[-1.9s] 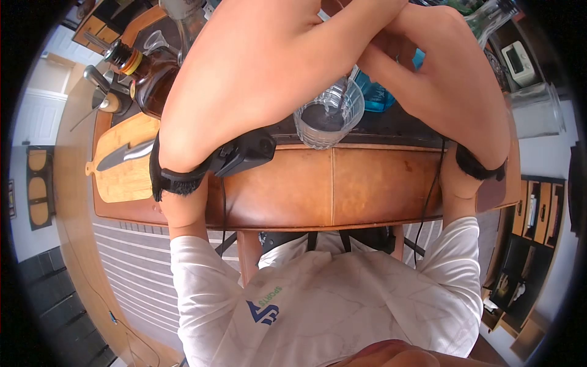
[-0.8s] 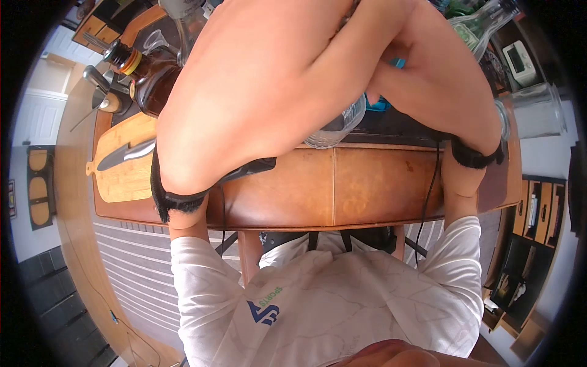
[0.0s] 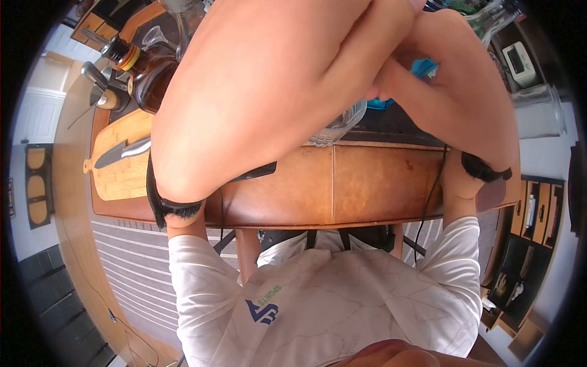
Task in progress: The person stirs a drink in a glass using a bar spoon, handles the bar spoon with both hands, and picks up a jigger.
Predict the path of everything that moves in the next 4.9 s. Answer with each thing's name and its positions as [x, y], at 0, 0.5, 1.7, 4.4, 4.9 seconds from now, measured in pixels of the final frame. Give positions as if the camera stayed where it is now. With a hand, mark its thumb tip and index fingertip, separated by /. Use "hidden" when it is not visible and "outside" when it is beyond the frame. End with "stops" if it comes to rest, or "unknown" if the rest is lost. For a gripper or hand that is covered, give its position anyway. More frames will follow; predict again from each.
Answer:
left hand: [421, 2]/[379, 23] [422, 17]/[421, 6] [433, 6]/[393, 39] unknown
right hand: [363, 61]/[373, 57] [357, 59]/[372, 48] [349, 89]/[360, 69] [348, 75]/[369, 77] [362, 75]/[361, 68]

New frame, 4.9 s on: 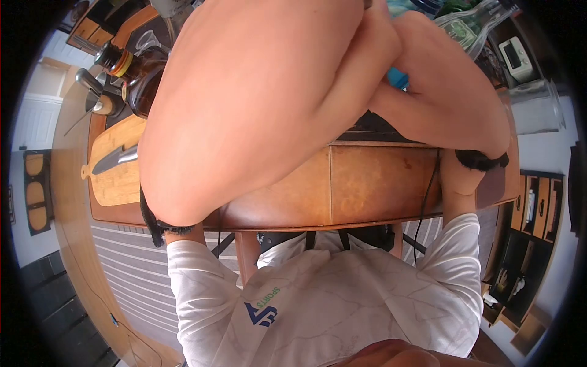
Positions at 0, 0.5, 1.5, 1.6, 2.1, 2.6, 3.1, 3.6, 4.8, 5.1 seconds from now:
metal bar spoon with fork end: hidden hidden hidden hidden [482, 0] [502, 77] outside outside outside outside
right hand: [354, 75]/[353, 68] [327, 70]/[340, 73] unknown

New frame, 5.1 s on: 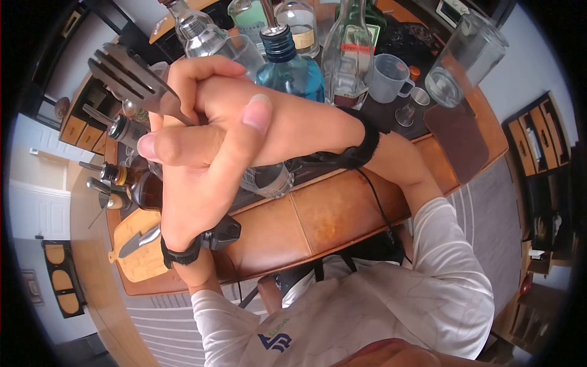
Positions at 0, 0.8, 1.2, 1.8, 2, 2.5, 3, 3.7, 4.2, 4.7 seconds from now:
metal bar spoon with fork end: [185, 119] [191, 114] [190, 113] [187, 112] [203, 83] [215, 109] [227, 121] [208, 107] [206, 109] [215, 111]
left hand: [258, 129]/[244, 73] [261, 121]/[233, 71] [253, 120]/[223, 87] [260, 121]/[226, 92] [249, 119]/[229, 92] [271, 127]/[234, 65] [280, 128]/[242, 73] [259, 115]/[228, 78] [255, 106]/[235, 65] [258, 116]/[239, 73]
right hand: [151, 149]/[193, 149] [156, 151]/[196, 148] [155, 160]/[185, 152] [177, 161]/[152, 166] [171, 166]/[152, 172] [189, 148]/[174, 134] [196, 163]/[187, 146] [183, 153]/[139, 138] [194, 142]/[156, 152] [196, 147]/[155, 147]

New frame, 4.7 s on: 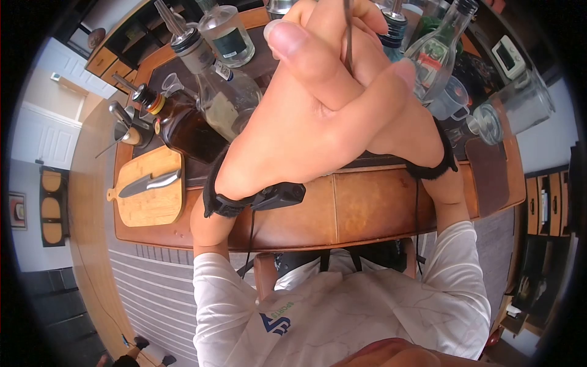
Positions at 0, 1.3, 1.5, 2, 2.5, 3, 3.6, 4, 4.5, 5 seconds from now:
metal bar spoon with fork end: [349, 60] [351, 38] [344, 55] [351, 55] [353, 46] [349, 70] [335, 71] [339, 72] [347, 75] [322, 66]
left hand: [400, 85]/[392, 38] [401, 86]/[404, 35] [392, 79]/[388, 32] [360, 67]/[340, 31] [438, 76]/outside [347, 119]/[327, 91] [323, 96]/[312, 94] [331, 100]/[321, 103] [340, 112]/[324, 115] [317, 94]/[297, 99]
right hand: [287, 90]/[255, 67] [281, 76]/[294, 47] [287, 86]/[302, 58] [311, 78]/[285, 42] [313, 59]/[281, 22] [317, 6]/[321, 29] [308, 36]/[337, 61] [338, 46]/[355, 63] [334, 37]/[360, 70] [320, 37]/[340, 60]

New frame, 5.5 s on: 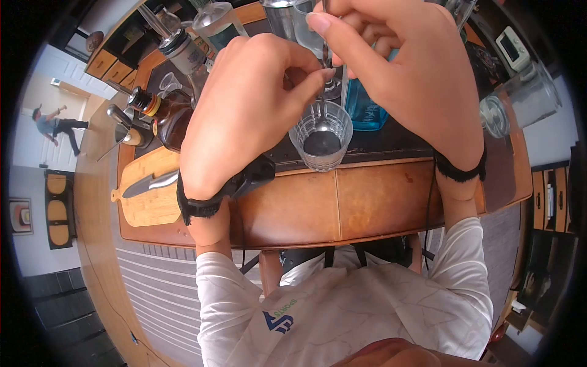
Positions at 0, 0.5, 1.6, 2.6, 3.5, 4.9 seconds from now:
metal bar spoon with fork end: [326, 57] [345, 71] [333, 69] [321, 72] [333, 68] [360, 89]
left hand: [315, 74]/[306, 74] [337, 108]/[323, 115] [330, 95]/[311, 96] [309, 95]/[300, 80] [317, 98]/[311, 90] [347, 135]/[317, 131]
right hand: [320, 21]/[339, 33] [327, 17]/[363, 45] [318, 38]/[329, 43] [314, 27]/[319, 27] [330, 27]/[348, 36] [307, 27]/[341, 47]

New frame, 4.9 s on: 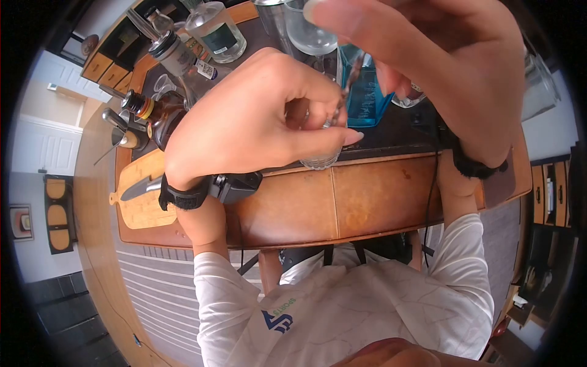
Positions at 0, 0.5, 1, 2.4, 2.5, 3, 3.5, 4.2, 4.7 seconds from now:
metal bar spoon with fork end: [349, 84] [349, 66] [330, 57] [321, 56] [323, 50] [303, 67] [314, 86] hidden hidden
left hand: [340, 132]/[309, 129] [339, 101]/[318, 105] [325, 87]/[301, 95] [326, 82]/[315, 85] [321, 78]/[310, 83] [292, 84]/[291, 90] [272, 86]/[273, 90] [243, 91]/[244, 90] [232, 86]/[235, 83]
right hand: [286, 22]/[326, 41] [277, 28]/[316, 49] [294, 11]/[331, 39] [265, 16]/[291, 45] [267, 20]/[291, 48] [183, 94]/[218, 108] [219, 87]/[248, 103] [160, 130]/[190, 137] [278, 33]/[288, 55]

